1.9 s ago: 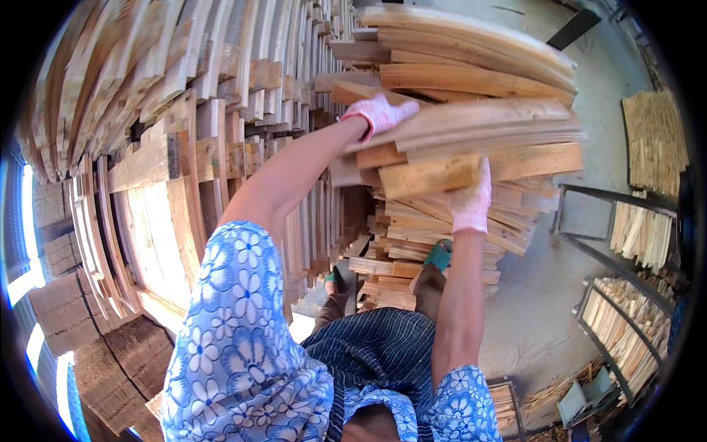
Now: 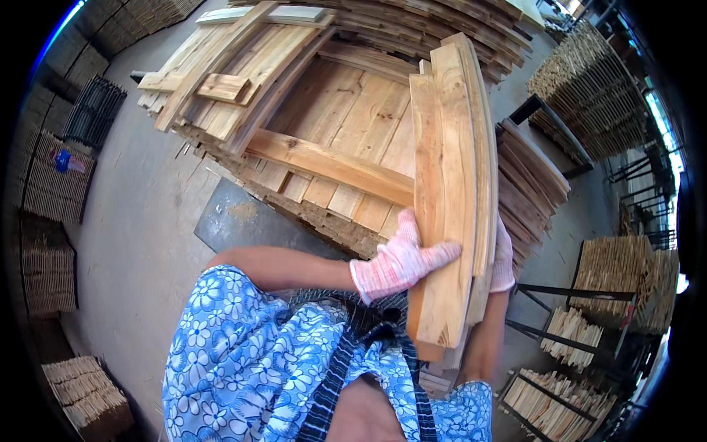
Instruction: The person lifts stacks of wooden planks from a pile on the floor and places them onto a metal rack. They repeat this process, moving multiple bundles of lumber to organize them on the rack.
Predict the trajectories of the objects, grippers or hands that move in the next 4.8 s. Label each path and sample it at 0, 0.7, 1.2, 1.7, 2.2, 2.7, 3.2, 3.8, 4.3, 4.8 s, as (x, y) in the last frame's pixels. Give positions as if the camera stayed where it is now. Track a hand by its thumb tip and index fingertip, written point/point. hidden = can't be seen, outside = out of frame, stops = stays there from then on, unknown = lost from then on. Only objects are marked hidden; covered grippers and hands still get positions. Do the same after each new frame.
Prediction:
bundle of wooden planks: (451, 199) (380, 140) (365, 131) (371, 134) (375, 131) (384, 141) (384, 130) (339, 126) (348, 117) (373, 119)
long wooden plank: (215, 62) (215, 62) (215, 62) (215, 62) (215, 62) (215, 62) (215, 62) (215, 62) (228, 41) (398, 127)
left hand: (457, 247)/(419, 211) (379, 138)/(353, 113) (318, 112)/(304, 101) (316, 112)/(308, 89) (344, 123)/(339, 104) (411, 121)/(387, 98) (414, 114)/(388, 96) (356, 105)/(349, 89) (215, 63)/(211, 50) (403, 136)/(393, 119)
right hand: (493, 215)/(478, 201) (416, 132)/(444, 121) (430, 141)/(447, 130) (453, 101)/(472, 91) (420, 112)/(448, 98) (442, 127)/(464, 105) (438, 121)/(449, 104) (433, 145)/(466, 121) (347, 110)/(383, 90) (428, 124)/(439, 126)

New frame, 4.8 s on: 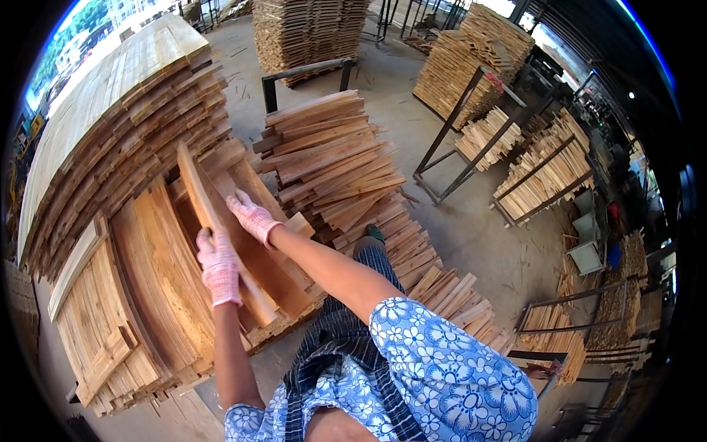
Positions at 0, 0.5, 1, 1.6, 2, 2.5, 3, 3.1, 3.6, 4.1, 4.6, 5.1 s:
bundle of wooden planks: (199, 254) (171, 249) stops
long wooden plank: (219, 232) (211, 241) (206, 233) (182, 267) stops
bundle of pale wooden planks: hidden hidden hidden (324, 106) (324, 106) (329, 108) (331, 117) (331, 120) (341, 127) (357, 139) (384, 167) (407, 139)
left hand: (226, 234)/(211, 230) (274, 342)/(253, 315) (264, 332)/(242, 303) (357, 158)/(350, 153) (319, 136)/(314, 138) (301, 111)/(286, 121) (303, 125)/(293, 130) (299, 129)/(294, 131) (323, 139)/(305, 142) (350, 155)/(331, 156) (353, 176)/(357, 193) (369, 135)/(381, 151)
right hand: (230, 205)/(238, 192) (205, 239)/(220, 216) (196, 234)/(207, 210) (343, 181)/(344, 181) (326, 144)/(324, 148) (301, 116)/(317, 140) (321, 128)/(317, 141) (317, 127)/(318, 145) (341, 142)/(332, 148) (365, 149)/(349, 158) (378, 175)/(373, 188) (414, 148)/(402, 148)

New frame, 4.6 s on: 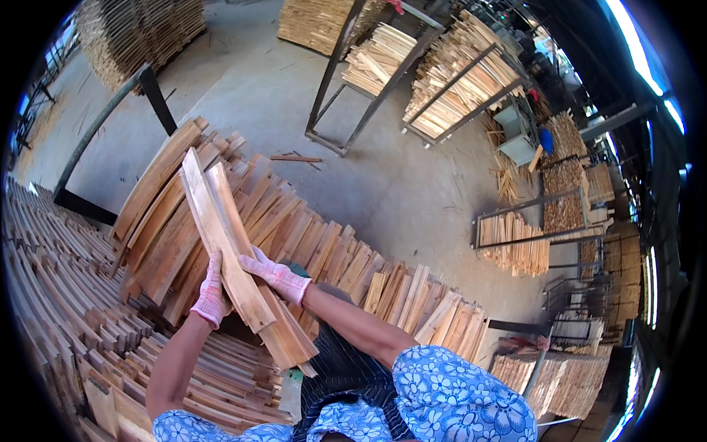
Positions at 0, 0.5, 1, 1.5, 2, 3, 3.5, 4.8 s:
bundle of pale wooden planks: (241, 260) (233, 329) outside hidden hidden hidden hidden hidden
left hand: (213, 251)/(233, 254) (172, 298)/(218, 260) outside unknown
right hand: (241, 256)/(247, 249) (268, 268)/(249, 226) outside unknown

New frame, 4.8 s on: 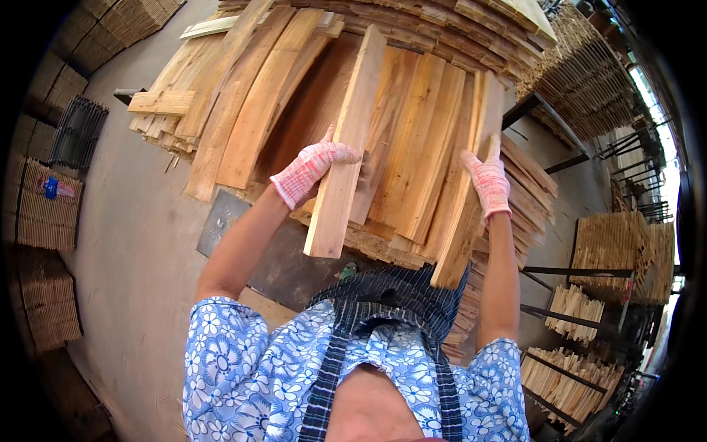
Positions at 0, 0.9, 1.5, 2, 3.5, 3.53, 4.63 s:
bundle of pale wooden planks: (252, 94) (267, 82) hidden hidden hidden hidden hidden
pair of narrow wooden planks: (347, 144) (242, 57) (229, 62) (380, 144) (256, 120) (245, 120) (202, 98)
left hand: (360, 154)/(355, 137) (257, 77)/(242, 48) (231, 81)/(226, 51) (398, 147)/(384, 120) (252, 146)/(237, 117) (246, 145)/(230, 120) (203, 113)/(188, 97)
right hand: (462, 153)/(493, 138) (284, 67)/(318, 43) (466, 167)/(488, 136) (474, 141)/(491, 132) (444, 236)/(449, 231) (440, 236)/(446, 231) (488, 215)/(494, 199)

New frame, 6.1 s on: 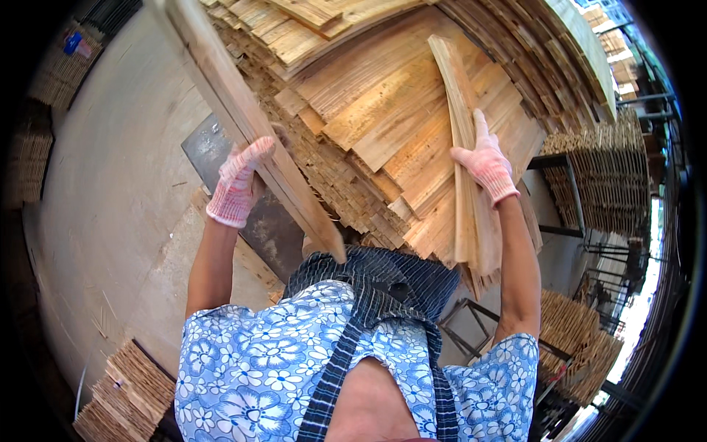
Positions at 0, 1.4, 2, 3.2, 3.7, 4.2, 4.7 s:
pair of narrow wooden planks: (252, 133) (303, 215) (316, 226) (420, 191) (399, 182) (394, 191) (401, 191)
flat wooden plank: (486, 188) (482, 71) (487, 75) (511, 99) stops
left hand: (268, 143)/(277, 130) (313, 189)/(315, 191) (323, 202)/(329, 205) (428, 230)/(468, 195) (362, 171)/(400, 130) (358, 184)/(403, 143) (281, 102)/(293, 63)
right hand: (455, 152)/(479, 112) (469, 71)/(467, 44) (503, 118)/(508, 90) (450, 267)/(463, 234) (423, 238)/(431, 200) (410, 227)/(418, 190) (390, 198)/(402, 160)

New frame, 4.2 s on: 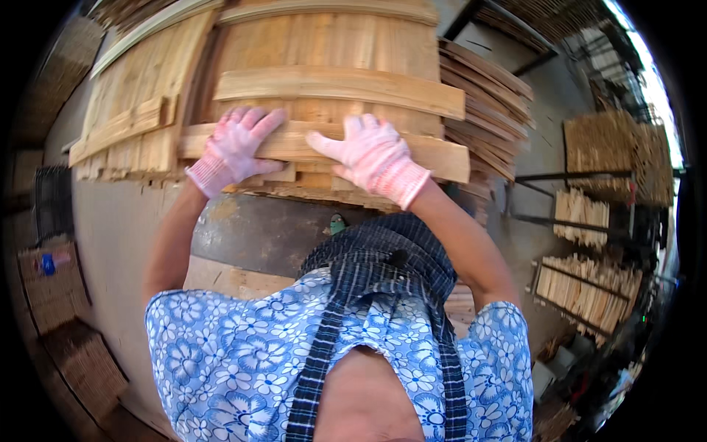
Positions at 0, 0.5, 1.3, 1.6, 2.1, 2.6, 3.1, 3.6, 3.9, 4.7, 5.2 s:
pair of narrow wooden planks: (326, 147) (330, 142) (316, 133) stops
flat wooden plank: (342, 87) (342, 87) (350, 85) (368, 60) (335, 64) (331, 71) (325, 80) (325, 80) (325, 80) (332, 62) (243, 70)
left hand: (277, 169)/(280, 113) (187, 166)/(167, 141) (187, 173)/(173, 142) (189, 173)/(176, 137) (229, 131)/(220, 105) (145, 98)/(137, 88) (162, 79)/(155, 78) (160, 79)/(154, 78) (159, 80)/(154, 81) (156, 80)/(154, 87) (162, 82)/(159, 86)
right hand: (335, 167)/(313, 135) (303, 159)/(285, 126) (340, 99)/(330, 60) (378, 82)/(364, 51) (306, 56)/(334, 24) (296, 25)/outside (217, 4)/outside (208, 8)/outside (205, 6)/outside (347, 57)/(368, 23) (258, 47)/(278, 24)

